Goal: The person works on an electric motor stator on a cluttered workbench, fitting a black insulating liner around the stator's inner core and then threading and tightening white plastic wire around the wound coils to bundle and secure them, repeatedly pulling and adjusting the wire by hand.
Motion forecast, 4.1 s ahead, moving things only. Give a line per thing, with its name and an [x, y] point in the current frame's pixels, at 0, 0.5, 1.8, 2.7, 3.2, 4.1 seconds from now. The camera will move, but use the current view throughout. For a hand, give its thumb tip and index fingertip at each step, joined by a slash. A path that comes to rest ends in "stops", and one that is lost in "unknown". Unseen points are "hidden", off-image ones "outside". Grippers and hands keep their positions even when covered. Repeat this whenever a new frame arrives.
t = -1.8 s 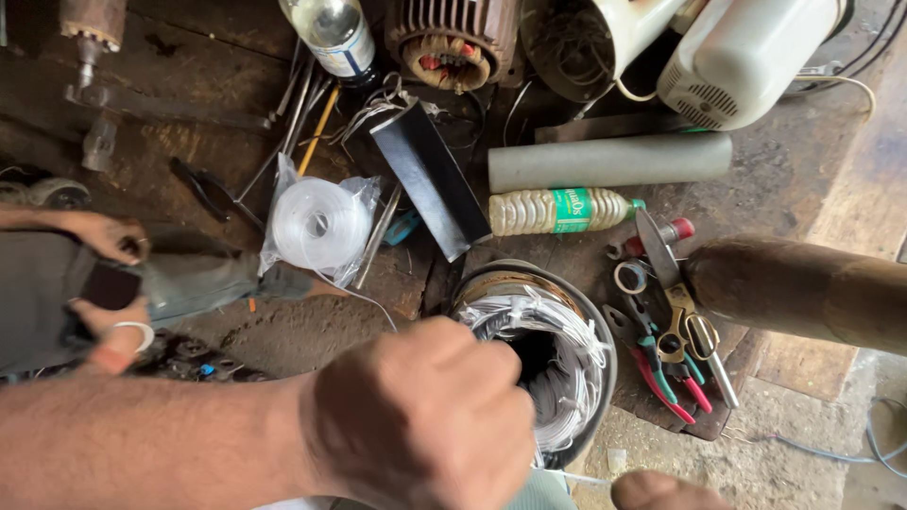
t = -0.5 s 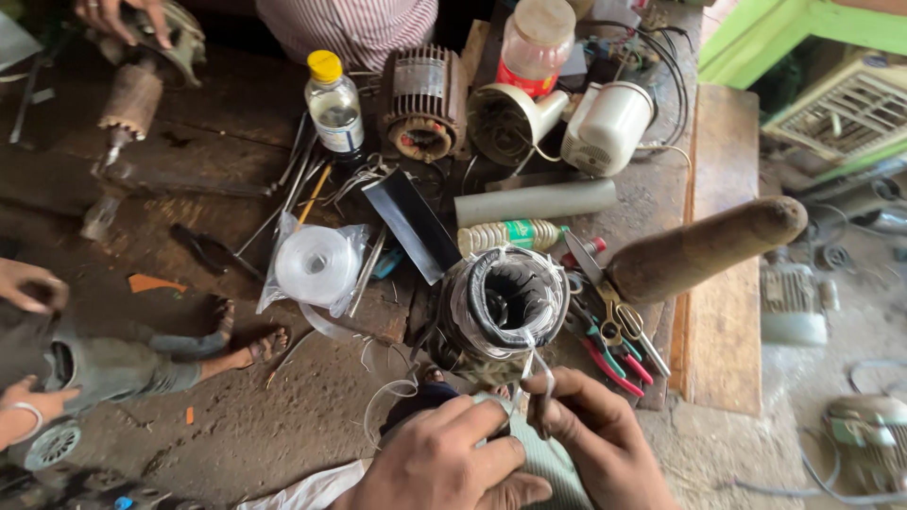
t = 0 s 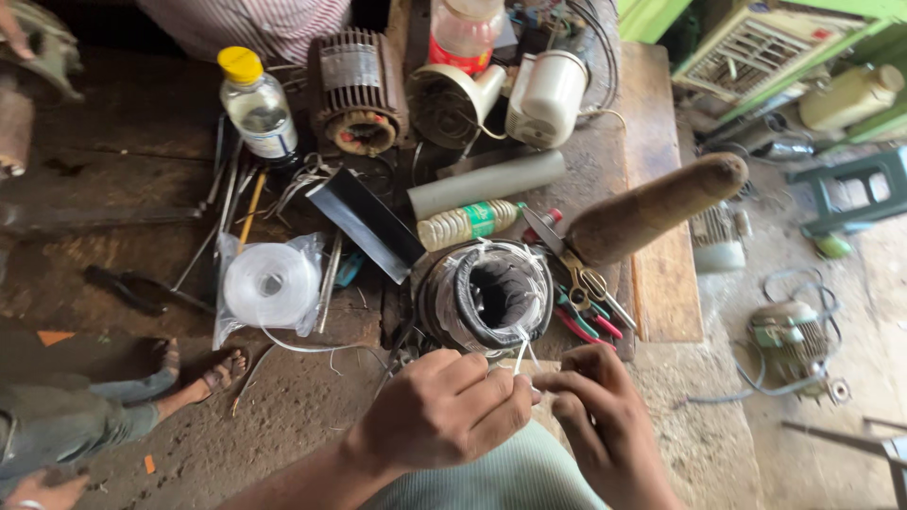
brass-handled scissors: [570, 264] [570, 264] [570, 264] [566, 261] [594, 351] [579, 285]
white plastic binding strip: [522, 357] [498, 354] [512, 343] [498, 342] [529, 377] [351, 392]
left hand: [518, 401]/[518, 387] [471, 371]/[453, 362] [437, 356]/[393, 390] [552, 368]/[521, 345] [533, 422]/[513, 413] [401, 421]/[406, 428]
right hand: [551, 401]/[543, 378] [657, 320]/[641, 302] [596, 316]/[578, 316] [562, 288]/[568, 280] [583, 386]/[618, 334] [592, 325]/[605, 320]

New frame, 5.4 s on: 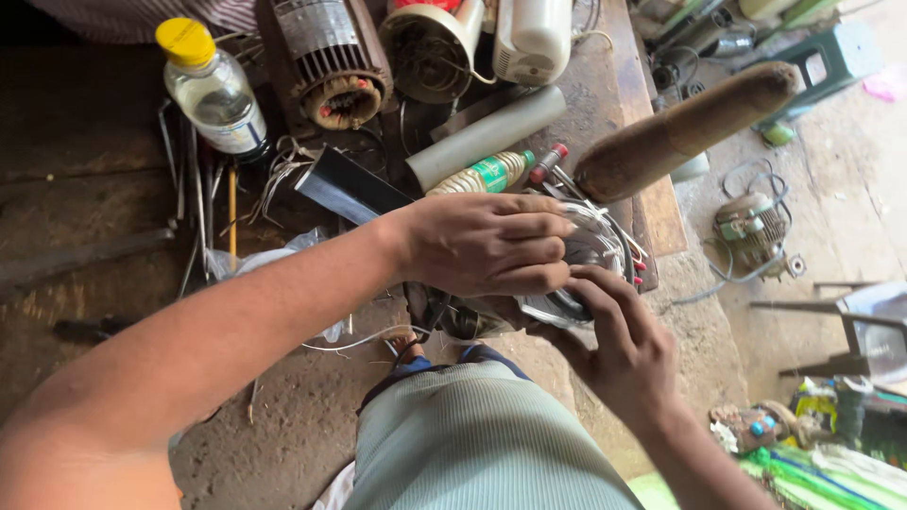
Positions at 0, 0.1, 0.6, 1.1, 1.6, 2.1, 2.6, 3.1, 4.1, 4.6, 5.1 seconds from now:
motor stator with white-bound coils: [574, 262] [573, 253] [557, 233] [555, 241] [558, 244] [553, 254] [565, 254] [566, 251] [529, 245] [544, 243] [544, 243]
white plastic binding strip: [371, 337] [387, 320] [551, 312] [536, 320] [550, 317] [545, 344] [642, 395] [625, 255] [578, 312] [591, 329] [582, 365]
left hand: [535, 296]/[554, 269] [535, 286]/[546, 266] [522, 288]/[546, 267] [510, 289]/[549, 268] [530, 279]/[550, 266] [546, 309]/[558, 295] [588, 336]/[566, 291] [574, 334]/[570, 276] [552, 323]/[546, 306] [593, 382]/[545, 367] [552, 404]/[541, 344]
right hand: [543, 324]/[573, 278] [550, 322]/[571, 280] [569, 313]/[575, 273] [565, 308]/[568, 280] [568, 299]/[575, 276] [579, 311]/[580, 288] [756, 341]/[748, 294] [674, 271]/[665, 253] [575, 243]/[557, 219] [586, 305]/[561, 282] [640, 417]/[625, 376]

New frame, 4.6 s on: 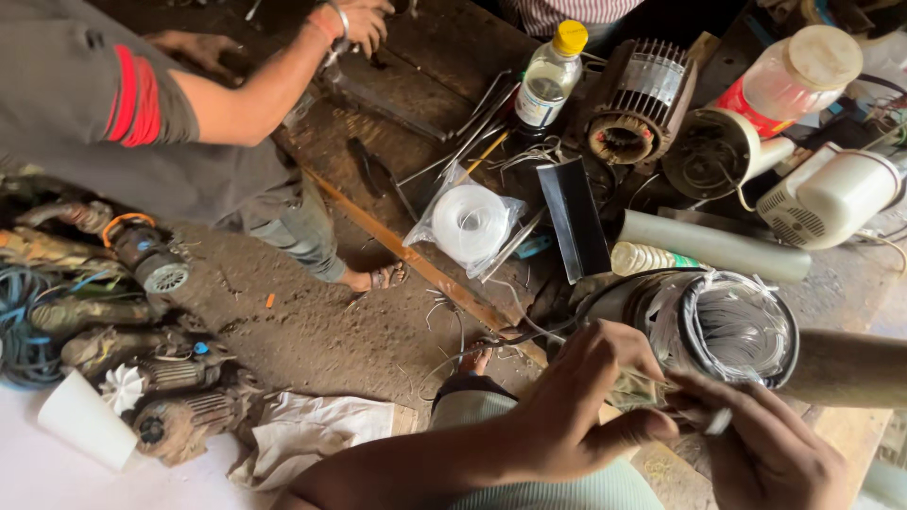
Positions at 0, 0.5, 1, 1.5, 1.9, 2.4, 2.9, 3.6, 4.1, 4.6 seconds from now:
motor stator with white-bound coils: [701, 326] [701, 326] [701, 326] [697, 330] [685, 326] [679, 325] [683, 327] [707, 333] stops
white plastic binding strip: [694, 415] [666, 423] [684, 410] [693, 391] [687, 401] [690, 405] [686, 386] [672, 397] [698, 413] [642, 412]
left hand: [671, 430]/[642, 386] [614, 428]/[642, 386] [654, 379]/[639, 372] [654, 396]/[651, 375] [657, 400]/[655, 377] [663, 401]/[655, 377] [665, 392]/[652, 370] [642, 432]/[656, 413] [745, 346]/[744, 318] [760, 336]/[720, 346]
right hand: [698, 414]/[693, 375] [683, 503]/[699, 461] [813, 467]/[829, 447] [771, 363]/[770, 334] [738, 365]/[708, 352] [739, 365]/[711, 364] [724, 379]/[709, 372] [617, 444]/[604, 443] [649, 485]/[662, 481] [602, 472]/[619, 456]

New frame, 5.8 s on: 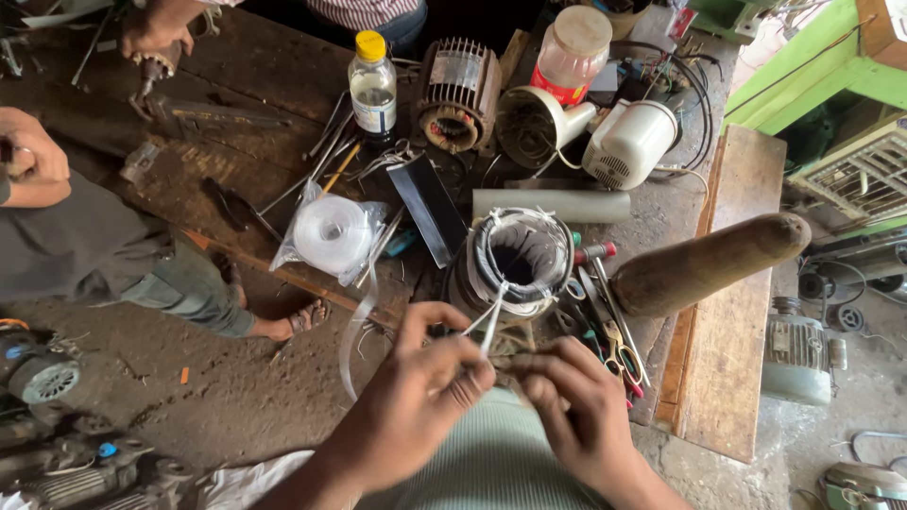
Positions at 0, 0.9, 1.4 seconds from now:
white plastic binding strip: [490, 326] [503, 316] [508, 315]
left hand: [490, 379]/[483, 381] [486, 347]/[489, 334] [475, 347]/[479, 316]
right hand: [515, 392]/[509, 367] [537, 349]/[530, 346] [549, 330]/[550, 307]

